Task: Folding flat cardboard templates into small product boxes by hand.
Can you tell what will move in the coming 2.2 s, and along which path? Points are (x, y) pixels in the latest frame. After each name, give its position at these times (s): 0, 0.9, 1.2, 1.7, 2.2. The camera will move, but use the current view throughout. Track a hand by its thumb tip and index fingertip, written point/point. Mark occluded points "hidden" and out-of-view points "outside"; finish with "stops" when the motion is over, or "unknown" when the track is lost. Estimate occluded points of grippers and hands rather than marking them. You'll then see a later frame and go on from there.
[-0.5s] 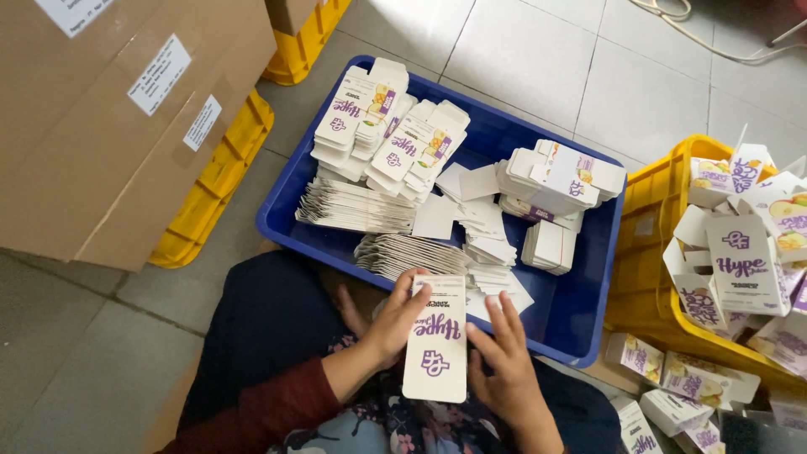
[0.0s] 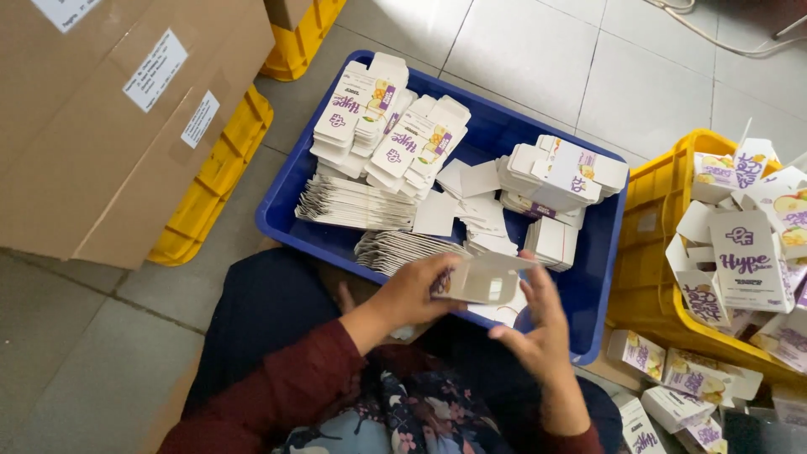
white and purple Hype product box: (477, 280) (424, 241) (425, 242) (428, 242) (431, 246)
small white cardboard insert: hidden (489, 246) (488, 251) (489, 254) (525, 244)
left hand: (460, 310)/(462, 265) (432, 259)/(408, 228) stops
right hand: (489, 325)/(525, 260) (500, 277)/(497, 245) (490, 275)/(488, 260) (492, 278)/(501, 252) (529, 261)/(535, 245)

